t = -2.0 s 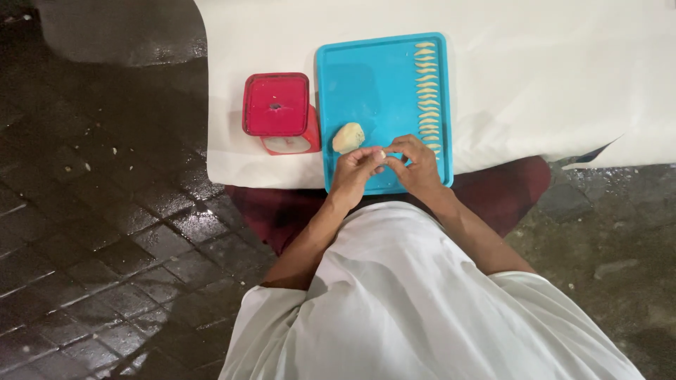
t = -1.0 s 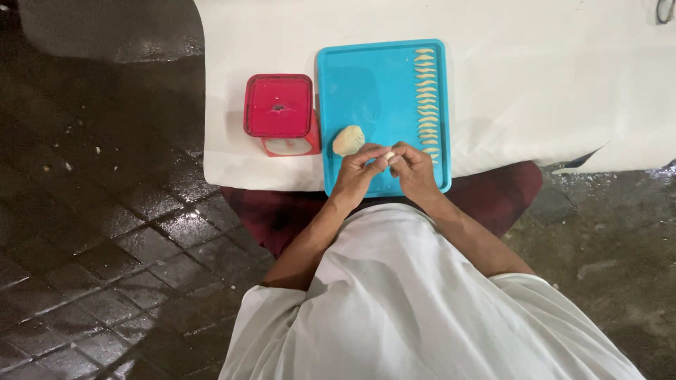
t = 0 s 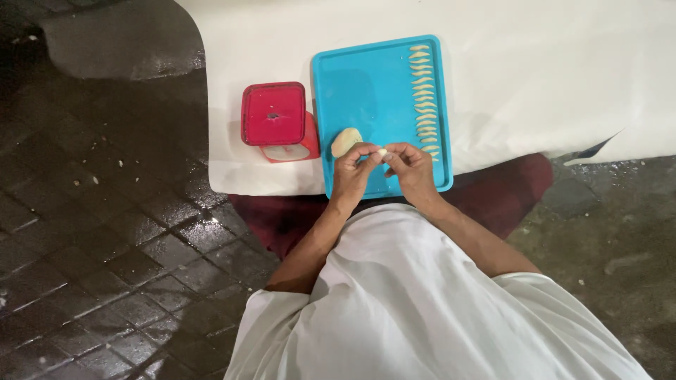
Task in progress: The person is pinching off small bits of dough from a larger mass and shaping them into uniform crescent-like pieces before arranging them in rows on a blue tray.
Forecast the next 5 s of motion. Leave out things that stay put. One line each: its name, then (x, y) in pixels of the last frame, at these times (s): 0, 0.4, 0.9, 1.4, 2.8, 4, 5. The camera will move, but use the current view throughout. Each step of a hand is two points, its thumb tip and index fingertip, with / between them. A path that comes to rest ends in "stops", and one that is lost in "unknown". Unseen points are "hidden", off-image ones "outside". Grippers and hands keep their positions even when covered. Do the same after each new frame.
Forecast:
small dough piece: (382, 153) (383, 156) (379, 154) (374, 160) hidden (349, 171) (380, 156)
left hand: (378, 153)/(377, 147) (386, 158)/(381, 149) (377, 155)/(380, 155) (376, 158)/(380, 155) (319, 139)/(347, 132) (313, 132)/(357, 110) (382, 163)/(382, 153)
right hand: (385, 154)/(383, 150) (386, 153)/(387, 150) (388, 155)/(384, 150) (375, 163)/(380, 150) (327, 131)/(338, 94) (335, 135)/(341, 87) (391, 158)/(391, 156)

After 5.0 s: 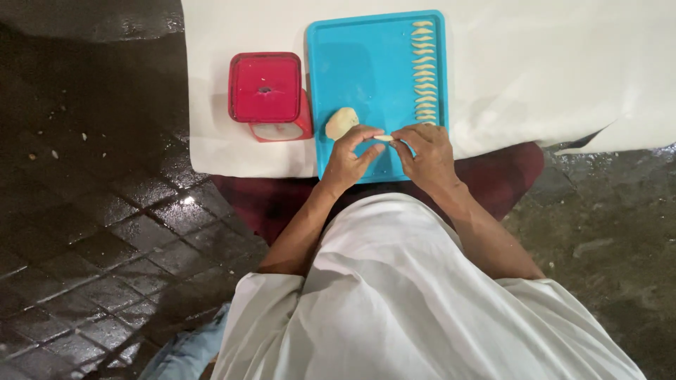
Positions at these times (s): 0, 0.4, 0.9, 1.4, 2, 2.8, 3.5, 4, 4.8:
small dough piece: (383, 137) (388, 148) (428, 150) stops
left hand: (383, 145)/(384, 134) (389, 154)/(390, 146) (380, 156)/(381, 141) (376, 158)/(377, 144) (376, 157)/(378, 145) (348, 139)/(344, 109) stops
right hand: (392, 140)/(393, 137) (398, 146)/(399, 144) (436, 151)/(438, 148) (435, 156)/(439, 147) (435, 154)/(439, 151) (484, 128)/(482, 124) (354, 126)/(349, 114) (358, 121)/(353, 118) (378, 132)/(373, 128)

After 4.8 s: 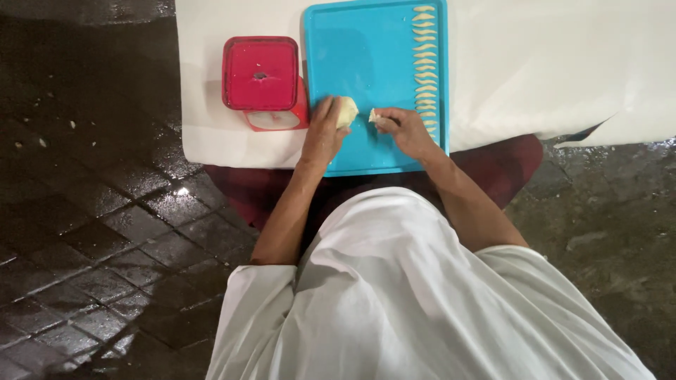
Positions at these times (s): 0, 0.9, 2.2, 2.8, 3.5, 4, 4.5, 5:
small dough piece: (373, 115) (326, 108) (266, 87) (266, 87) (266, 87) (266, 87) (265, 86) (271, 83)
left hand: (349, 129)/(343, 100) (321, 109)/(321, 103) (341, 142)/(333, 147) (343, 136)/(340, 142) (354, 113)/(346, 119) (344, 132)/(345, 125) (255, 89)/(260, 89) (275, 93)/(265, 88)
right hand: (377, 121)/(371, 118) (389, 116)/(379, 123) (359, 121)/(355, 118) (349, 107)/(347, 102) (358, 108)/(354, 108) (354, 127)/(361, 116) (372, 110)/(371, 118) (393, 107)/(389, 120)

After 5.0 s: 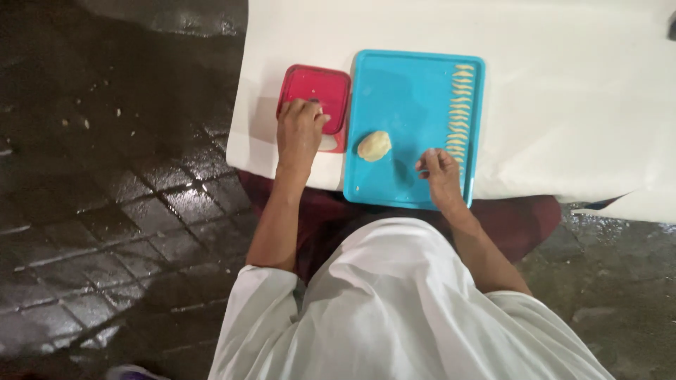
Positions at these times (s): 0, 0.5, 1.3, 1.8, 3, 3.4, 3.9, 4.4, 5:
small dough piece: (320, 110) (356, 145) (394, 173) (399, 184) (398, 182) (393, 178) (398, 179) (411, 183) (402, 192)
left hand: (327, 119)/(319, 113) (365, 139)/(367, 143) (394, 172)/(396, 181) (395, 186)/(398, 189) (399, 178)/(399, 185) (393, 173)/(389, 180) (399, 176)/(396, 180) (408, 184)/(408, 183) (403, 187)/(403, 194)
right hand: (430, 150)/(424, 161) (399, 161)/(399, 151) (396, 178)/(396, 170) (402, 189)/(398, 183) (395, 190)/(398, 177) (396, 184)/(394, 173) (402, 186)/(402, 177) (416, 184)/(416, 173) (406, 199)/(407, 194)

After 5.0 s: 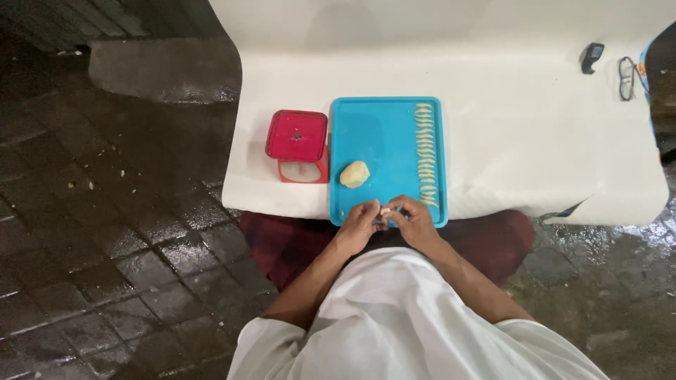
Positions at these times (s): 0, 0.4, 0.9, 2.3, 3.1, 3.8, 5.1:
small dough piece: (384, 211) (387, 212) (387, 205) (387, 191) (391, 181) stops
left hand: (382, 203)/(384, 210) (385, 207)/(385, 211) (381, 203)/(382, 207) (384, 185)/(385, 183) (386, 180)/(386, 184) (384, 187)/(386, 184) (381, 181)/(382, 185)
right hand: (384, 209)/(384, 205) (391, 216)/(389, 210) (387, 206)/(386, 201) (391, 187)/(394, 178) (395, 177)/(394, 174) (386, 192)/(387, 191) (388, 184)/(386, 179)

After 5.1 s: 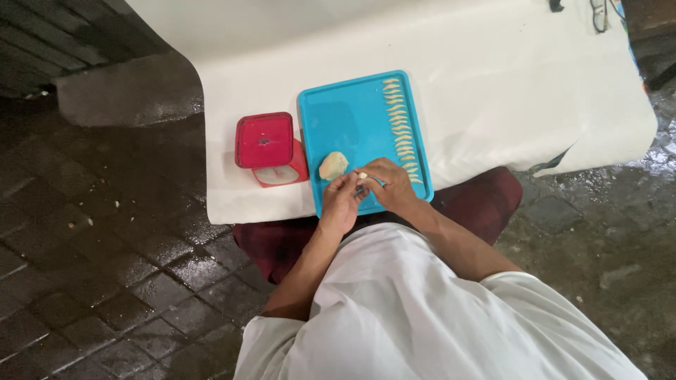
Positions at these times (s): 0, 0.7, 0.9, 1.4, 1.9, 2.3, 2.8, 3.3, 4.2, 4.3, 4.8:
left hand: (355, 172)/(357, 176) (358, 164)/(358, 170) (358, 164)/(357, 171) (360, 165)/(362, 168) (360, 168)/(364, 163) (363, 167)/(364, 171) (365, 168)/(364, 175) (361, 169)/(362, 164) (359, 166)/(353, 164) (361, 169)/(355, 167) (359, 166)/(363, 167)
right hand: (360, 176)/(358, 171) (363, 174)/(361, 160) (364, 172)/(363, 165) (366, 167)/(367, 166) (363, 171)/(366, 172) (361, 176)/(366, 170) (364, 180)/(363, 169) (365, 170)/(363, 170) (368, 170)/(366, 164) stops

